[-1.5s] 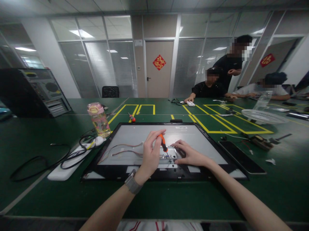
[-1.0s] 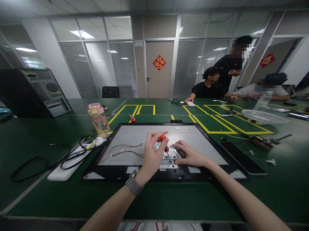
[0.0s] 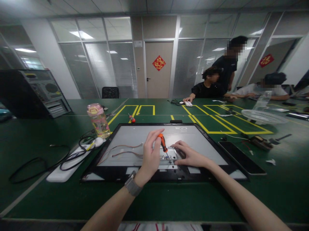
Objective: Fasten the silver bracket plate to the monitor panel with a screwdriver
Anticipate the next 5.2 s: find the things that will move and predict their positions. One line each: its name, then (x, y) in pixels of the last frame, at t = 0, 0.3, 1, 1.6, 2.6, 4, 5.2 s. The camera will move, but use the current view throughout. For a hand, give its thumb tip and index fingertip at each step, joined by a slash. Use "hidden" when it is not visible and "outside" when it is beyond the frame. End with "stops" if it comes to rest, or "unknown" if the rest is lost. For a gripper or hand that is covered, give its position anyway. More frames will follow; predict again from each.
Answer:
left hand: (159, 137)/(165, 131) (161, 138)/(166, 132) (162, 139)/(166, 133) (162, 139)/(165, 131) (165, 141)/(168, 135) (166, 142)/(169, 134) (162, 140)/(166, 130)

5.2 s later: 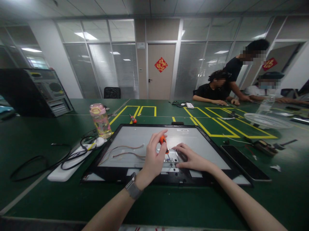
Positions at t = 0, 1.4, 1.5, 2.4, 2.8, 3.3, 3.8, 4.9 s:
orange and black screwdriver: (166, 148) (168, 148) (168, 149) (169, 149) (145, 140) (147, 144) (148, 145) (150, 145)
left hand: (164, 142)/(168, 132) (167, 143)/(170, 133) (168, 144)/(171, 134) (170, 145)/(172, 134) (147, 133)/(140, 126) (149, 137)/(143, 130) (150, 139)/(145, 131) (146, 136)/(151, 133)

